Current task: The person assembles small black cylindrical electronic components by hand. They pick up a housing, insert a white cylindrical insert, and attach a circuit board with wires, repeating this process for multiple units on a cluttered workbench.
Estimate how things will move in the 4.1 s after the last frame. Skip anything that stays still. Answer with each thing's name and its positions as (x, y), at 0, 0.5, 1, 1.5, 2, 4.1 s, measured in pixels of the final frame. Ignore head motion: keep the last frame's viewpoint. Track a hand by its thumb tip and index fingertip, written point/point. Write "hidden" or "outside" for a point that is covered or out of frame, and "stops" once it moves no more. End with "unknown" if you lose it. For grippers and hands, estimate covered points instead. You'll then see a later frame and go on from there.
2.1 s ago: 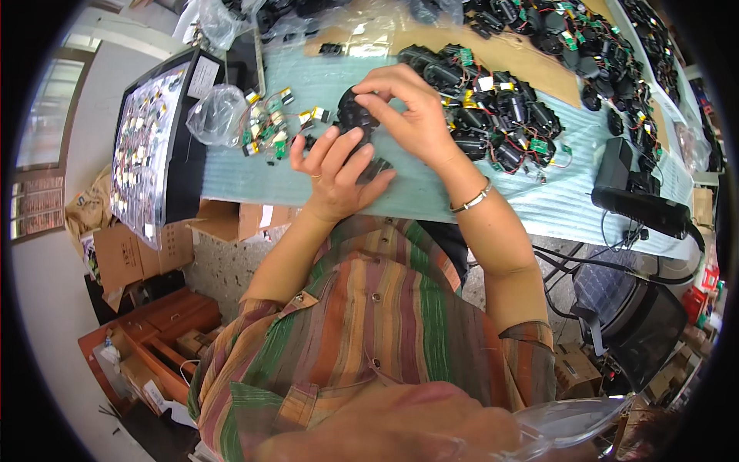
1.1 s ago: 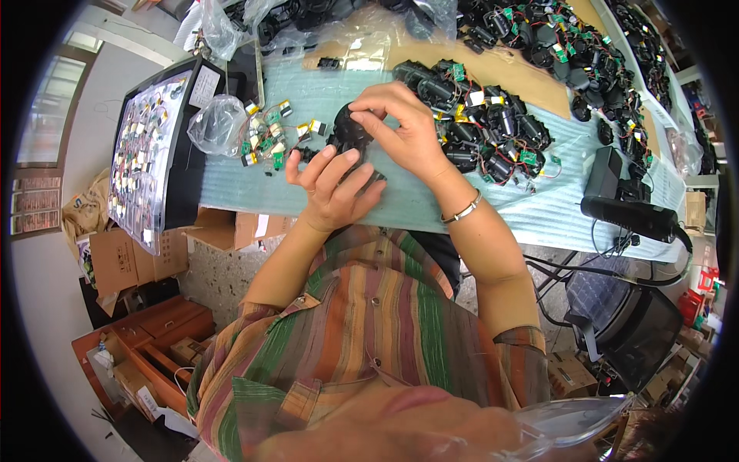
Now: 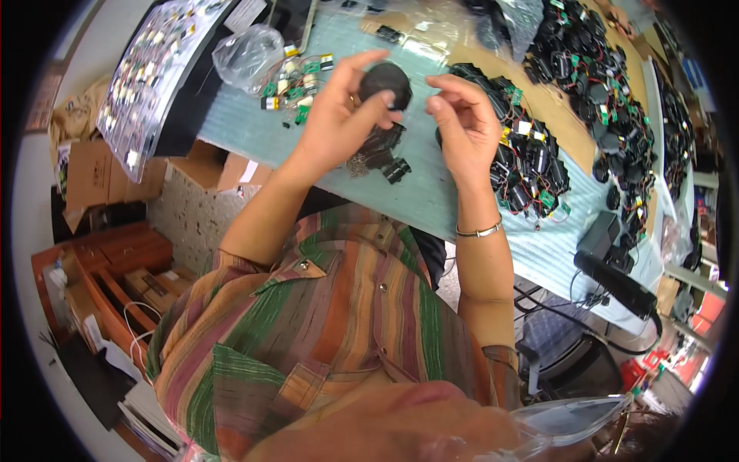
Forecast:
black round plastic housing: (385, 87) (284, 69) (308, 102) hidden hidden outside
large clear bag of housings: (485, 23) (485, 23) (485, 23) outside outside outside
left hand: (390, 97)/(384, 54) (291, 75)/(273, 48) (316, 110)/(293, 86) (332, 137)/(307, 113) (326, 134)/(305, 110) outside
right hand: (428, 102)/(437, 83) (404, 118)/(400, 107) (325, 6)/outside outside outside (388, 61)/(395, 38)

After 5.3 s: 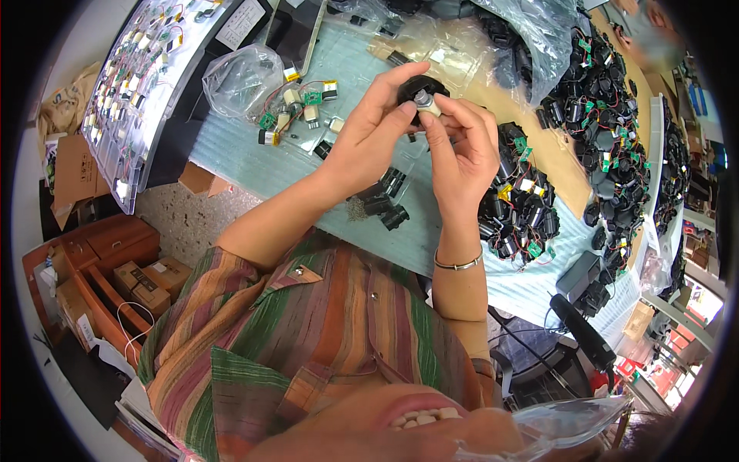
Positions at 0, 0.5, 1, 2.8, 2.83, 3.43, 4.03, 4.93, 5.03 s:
black round plastic housing: (423, 95) (409, 106) hidden (420, 115) (420, 118) (424, 100) (423, 102) (413, 121) (410, 119)
white motor with wired circuit board: (425, 102) (413, 108) (373, 99) hidden hidden (428, 102) (422, 98) hidden hidden
black curved motor cover: hidden hidden hidden (433, 125) (430, 125) (437, 118) (435, 109) (426, 126) (424, 125)
left hand: (409, 106)/(421, 65) (412, 117)/(411, 78) (366, 49)/(361, 19) (414, 123)/(432, 90) (411, 122)/(431, 93) (415, 114)/(422, 75) (433, 126)/(421, 80) (405, 129)/(410, 95) (406, 125)/(411, 94)
right hand: (424, 120)/(439, 100) (409, 126)/(424, 107) (421, 164)/(421, 143) (429, 148)/(438, 127) (429, 152)/(438, 128) (434, 133)/(452, 105) (429, 129)/(447, 99) (407, 140)/(430, 112) (404, 136)/(428, 112)

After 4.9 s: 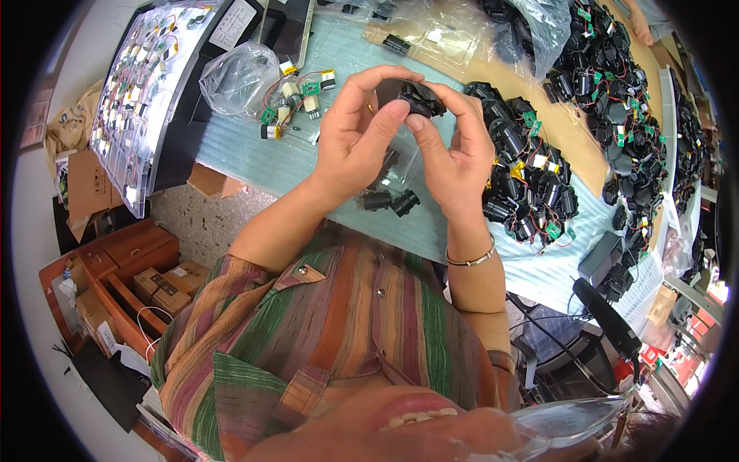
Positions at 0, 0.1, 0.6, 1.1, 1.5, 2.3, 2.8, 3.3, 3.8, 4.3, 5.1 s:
black round plastic housing: (410, 98) (406, 96) (522, 79) (573, 168) hidden hidden (394, 75) (353, 115) (256, 106) (296, 97) (366, 108)
black curved motor cover: (424, 102) (422, 101) (523, 86) hidden hidden hidden hidden hidden hidden hidden hidden
white motor with wired circuit board: (337, 113) (337, 113) (337, 113) (337, 113) (337, 113) (337, 113) (337, 113) (337, 113) (337, 113) (424, 59) (364, 109)
left hand: (402, 106)/(403, 71) (402, 101)/(405, 70) (470, 59)/(480, 38) (376, 104)/(381, 75) (317, 89)/(316, 64) outside (374, 93)/(384, 78) (357, 128)/(355, 77) (251, 108)/(245, 75) (292, 108)/(289, 62) (373, 121)/(367, 77)
right hand: (406, 119)/(427, 87) (403, 115)/(426, 88) (543, 98)/(532, 76) (578, 169)/(584, 158) (584, 173)/(578, 161) (421, 114)/(419, 91) (415, 84)/(420, 49) (379, 129)/(370, 79) (353, 116)/(349, 102) (443, 66)/(430, 45) (376, 126)/(382, 99)

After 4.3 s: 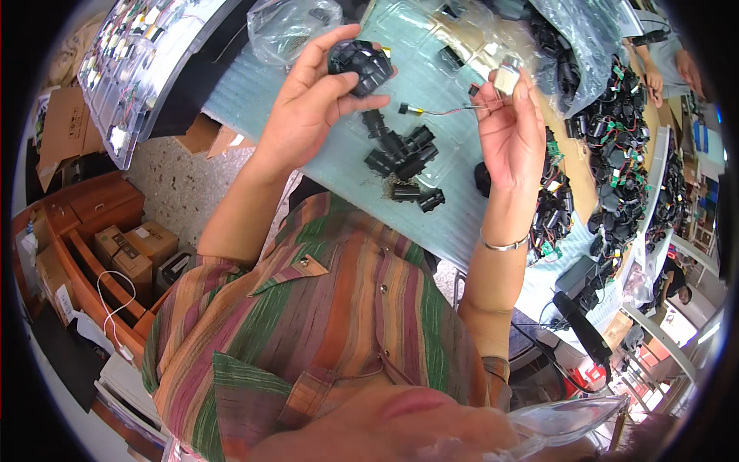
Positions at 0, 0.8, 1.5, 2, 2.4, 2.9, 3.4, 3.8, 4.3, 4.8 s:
black round plastic housing: (359, 67) (435, 104) (384, 43) (377, 56) (413, 70) (436, 101) (427, 86) (440, 96) (445, 110) (501, 127)
white motor with wired circuit board: (506, 79) (437, 104) (391, 46) (384, 58) (419, 69) (444, 104) hidden hidden hidden hidden
black curved motor cover: (449, 59) (449, 59) (449, 59) (445, 85) (483, 121) (463, 125) (459, 122) (456, 118) (451, 114) hidden
left hand: (353, 78)/(361, 27) (439, 118)/(444, 73) (382, 46)/(377, 14) (382, 70)/(376, 22) (403, 67)/(410, 37) (427, 97)/(436, 71) (412, 85)/(418, 57) (416, 83)/(429, 63) (429, 107)/(441, 76) (443, 100)/(460, 56)
right hand: (515, 90)/(506, 65) (433, 122)/(456, 101) (467, 85)/(464, 63) (443, 92)/(442, 56) (479, 130)/(481, 98) (446, 132)/(452, 104) (435, 123)/(445, 107) (438, 126)/(462, 114) (439, 134)/(461, 103) (487, 147)/(515, 118)

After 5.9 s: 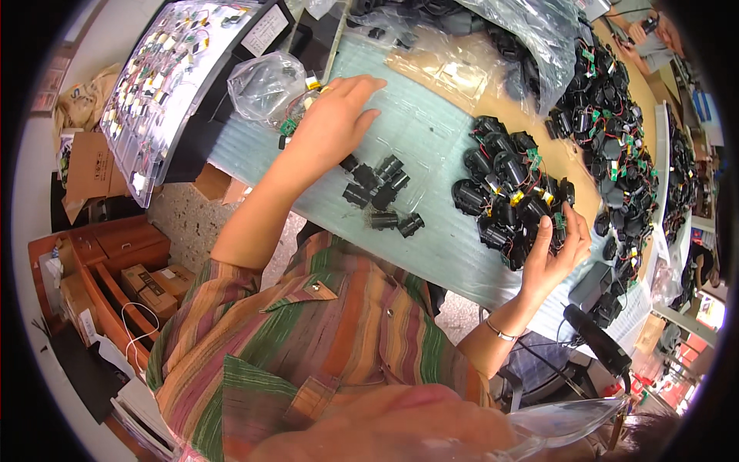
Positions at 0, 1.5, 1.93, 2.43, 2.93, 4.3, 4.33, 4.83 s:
black round plastic housing: hidden hidden (383, 141) (275, 152) (282, 142) (367, 110) (370, 108) (408, 117)
white motor with wired circuit board: hidden hidden (330, 119) (330, 119) (408, 94) (473, 116) (467, 120) (415, 127)
left hand: (375, 112)/(383, 84) (431, 87)/(438, 67) (388, 147)/(377, 106) (270, 152)/(279, 130) (274, 139)/(286, 120) (369, 111)/(356, 78) (373, 110)/(362, 77) (392, 126)/(392, 95)
right hand: (544, 217)/(565, 206) (441, 178)/(447, 154) (402, 166)/(410, 128) (352, 113)/(349, 89) (414, 92)/(409, 72) (460, 131)/(473, 98) (451, 134)/(463, 101) (411, 141)/(426, 119)

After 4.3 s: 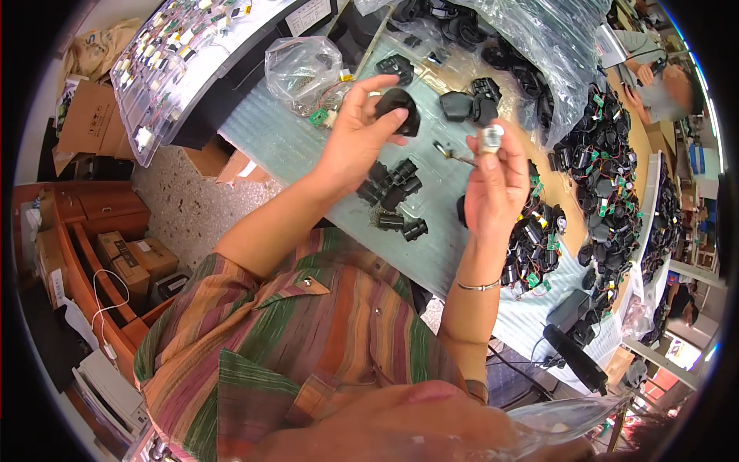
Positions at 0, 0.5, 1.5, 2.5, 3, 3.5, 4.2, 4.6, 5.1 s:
black round plastic housing: (397, 112) (434, 127) (431, 135) (405, 90) (398, 96) (405, 102) stops
white motor with wired circuit board: (490, 140) (440, 138) (438, 140) (410, 97) (402, 100) (408, 105) stops
left hand: (401, 114)/(395, 81) (419, 133)/(423, 103) (409, 123)/(428, 108) (407, 92)/(407, 67) (397, 90)/(402, 70) (400, 95)/(408, 75) (395, 93)/(404, 75) (396, 94)/(403, 76) (399, 98)/(405, 80)
right hand: (473, 151)/(488, 123) (433, 150)/(452, 132) (425, 155)/(450, 145) (482, 142)/(496, 131) (436, 145)/(439, 128) (444, 144)/(439, 129) (448, 138)/(444, 115) (457, 140)/(454, 117) (458, 139)/(466, 120)

